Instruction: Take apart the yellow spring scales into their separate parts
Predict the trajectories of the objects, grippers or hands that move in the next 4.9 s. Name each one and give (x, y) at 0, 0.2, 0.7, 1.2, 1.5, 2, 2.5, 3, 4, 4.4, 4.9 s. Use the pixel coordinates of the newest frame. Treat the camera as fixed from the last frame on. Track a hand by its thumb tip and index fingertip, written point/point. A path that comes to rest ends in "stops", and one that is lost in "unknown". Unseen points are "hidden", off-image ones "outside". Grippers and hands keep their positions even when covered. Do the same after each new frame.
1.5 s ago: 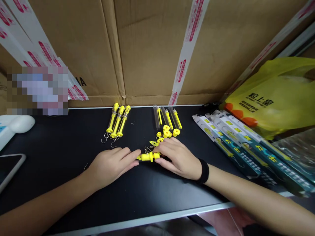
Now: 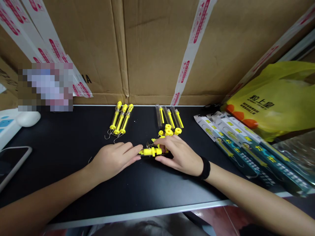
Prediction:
yellow spring scale body with hook: (138, 153) (138, 152) (137, 152) (138, 153) (138, 153) (137, 151) (137, 151) (136, 152) (133, 156) stops
small yellow screw nut: (159, 151) (158, 151) (158, 151) (159, 151) (159, 152) (169, 137) (168, 135) stops
right hand: (157, 158)/(155, 147) (157, 156)/(156, 150) (157, 156)/(156, 150) (157, 157)/(156, 150) (157, 156)/(157, 150) (166, 139)/(167, 139) (169, 137)/(174, 140) (177, 142)/(181, 139) (155, 164)/(155, 156) (153, 164)/(154, 158) (150, 163)/(157, 166)

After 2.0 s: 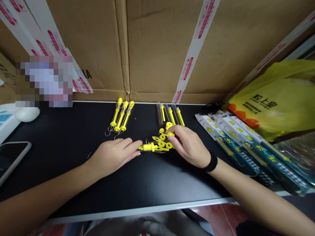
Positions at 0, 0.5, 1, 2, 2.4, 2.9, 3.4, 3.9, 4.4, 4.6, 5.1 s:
yellow spring scale body with hook: (137, 148) (137, 148) (137, 149) (133, 153) (133, 153) (132, 155) (131, 156) (130, 156) (132, 158) (133, 159) (133, 162)
metal wire loop handle: hidden hidden hidden (157, 157) (155, 156) (152, 156) (151, 157) (154, 161) (156, 165) (156, 167) (157, 171)
yellow cylindrical end cap: (149, 147) (149, 148) (149, 148) (152, 153) (150, 148) (151, 149) (149, 151) (149, 155) (151, 159) (151, 159) (151, 166)
left hand: (138, 153)/(140, 143) (138, 153)/(140, 144) (138, 153)/(140, 145) (140, 157)/(145, 148) (141, 154)/(146, 143) (144, 156)/(147, 144) (142, 156)/(145, 148) (143, 160)/(147, 151) (144, 162)/(147, 155) (146, 163)/(146, 156) (152, 172)/(140, 164)
right hand: (168, 137)/(168, 137) (170, 134)/(175, 138) (178, 140)/(182, 137) (156, 162)/(156, 153) (154, 162)/(154, 156) (151, 160)/(157, 163) (152, 160)/(156, 164) (160, 154)/(160, 155) (159, 157)/(150, 154) (158, 157)/(151, 156) (156, 163)/(147, 162)

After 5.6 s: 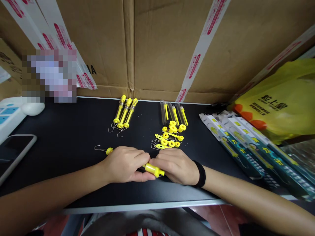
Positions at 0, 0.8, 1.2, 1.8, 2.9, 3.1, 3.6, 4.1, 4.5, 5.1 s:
yellow spring scale body with hook: (136, 164) (136, 155) (136, 156) (135, 156) (135, 155) (135, 155) (133, 148) (132, 155) (132, 160) (131, 163)
metal wire loop handle: (159, 166) (159, 162) (158, 163) (158, 162) (158, 159) (158, 158) (152, 152) (156, 160) (157, 166) (158, 167)
yellow cylindrical end cap: (154, 170) (153, 158) (153, 158) (153, 158) (153, 157) (153, 157) (150, 145) (151, 155) (153, 161) (151, 164)
clear plastic tube: (142, 167) (141, 157) (141, 157) (141, 158) hidden hidden hidden hidden hidden hidden
left hand: (155, 176)/(142, 166) (156, 166)/(141, 157) (156, 167)/(140, 159) (156, 167)/(141, 157) (157, 167)/(140, 157) (157, 165)/(141, 156) (147, 148)/(146, 147) (152, 160)/(141, 157) (155, 171)/(141, 161) (152, 170)/(140, 161)
right hand: (158, 167)/(149, 164) (158, 156)/(148, 154) (157, 154)/(149, 152) (154, 151)/(150, 152) (155, 150)/(151, 152) (155, 149)/(152, 151) (153, 153)/(150, 141) (155, 154)/(150, 148) (155, 157)/(148, 157) (153, 158)/(148, 159)

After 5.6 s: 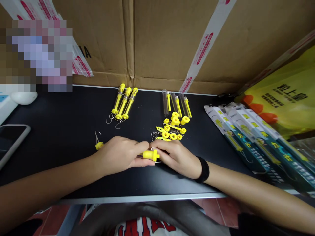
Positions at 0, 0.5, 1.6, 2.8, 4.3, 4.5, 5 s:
yellow spring scale body with hook: (131, 152) (130, 153) (133, 148) (130, 152) (123, 140) stops
metal wire loop handle: (157, 157) (156, 155) (162, 143) (159, 157) (157, 136) stops
yellow cylindrical end cap: (151, 155) (151, 155) (153, 150) (151, 155) (145, 139) stops
left hand: (153, 164)/(141, 153) (153, 164)/(139, 153) (152, 153)/(141, 148) (152, 162)/(139, 152) (146, 143)/(143, 136) stops
right hand: (153, 152)/(150, 155) (155, 150)/(148, 152) (158, 148)/(157, 146) (155, 150)/(147, 149) (174, 122)/(170, 118) (169, 125)/(166, 122) (177, 114)/(175, 110)

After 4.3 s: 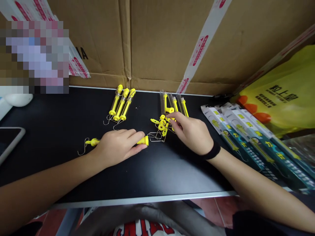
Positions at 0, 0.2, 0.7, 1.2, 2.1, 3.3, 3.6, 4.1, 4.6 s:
yellow cylindrical end cap: (143, 140) (142, 139) (142, 140) (146, 147) (152, 142) (156, 138) (163, 129) (173, 131) (186, 117)
left hand: (144, 144)/(141, 137) (144, 144)/(140, 137) (144, 145)/(140, 138) (146, 150)/(145, 144) (144, 146)/(142, 139) (142, 145)/(144, 135) stops
right hand: (171, 123)/(168, 119) (167, 126)/(164, 123) (174, 115)/(172, 111) (149, 157)/(150, 144) (154, 149)/(155, 142) (158, 142)/(158, 137) (165, 133)/(168, 129) (174, 134)/(176, 130) (182, 119)/(191, 121)

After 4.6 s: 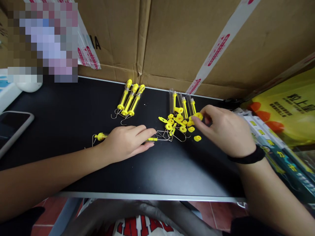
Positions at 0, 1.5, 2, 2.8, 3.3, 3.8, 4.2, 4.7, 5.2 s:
yellow spring scale body with hook: (129, 138) (130, 139) (131, 140) (130, 139) (130, 139) (130, 139) (139, 143) (155, 131) (154, 129)
yellow cylindrical end cap: (197, 117) (196, 126) (196, 126) (196, 126) (196, 126) (196, 126) (196, 126) hidden hidden
clear plastic tube: (150, 140) (151, 141) (152, 144) (150, 141) (150, 141) (151, 141) (158, 147) (164, 129) (173, 123)
left hand: (151, 143)/(153, 134) (152, 146)/(152, 136) (154, 148)/(154, 138) (151, 145)/(152, 136) (151, 145)/(153, 136) (147, 143)/(155, 135) (153, 150)/(163, 141) (146, 136)/(155, 125) (149, 135)/(156, 126)
right hand: (193, 119)/(201, 122) (165, 149)/(163, 138) (162, 148)/(160, 142) (185, 125)/(185, 123) (179, 127)/(181, 125) (180, 127)/(180, 125) (161, 153)/(161, 145) (180, 129)/(178, 123) (193, 116)/(192, 115)

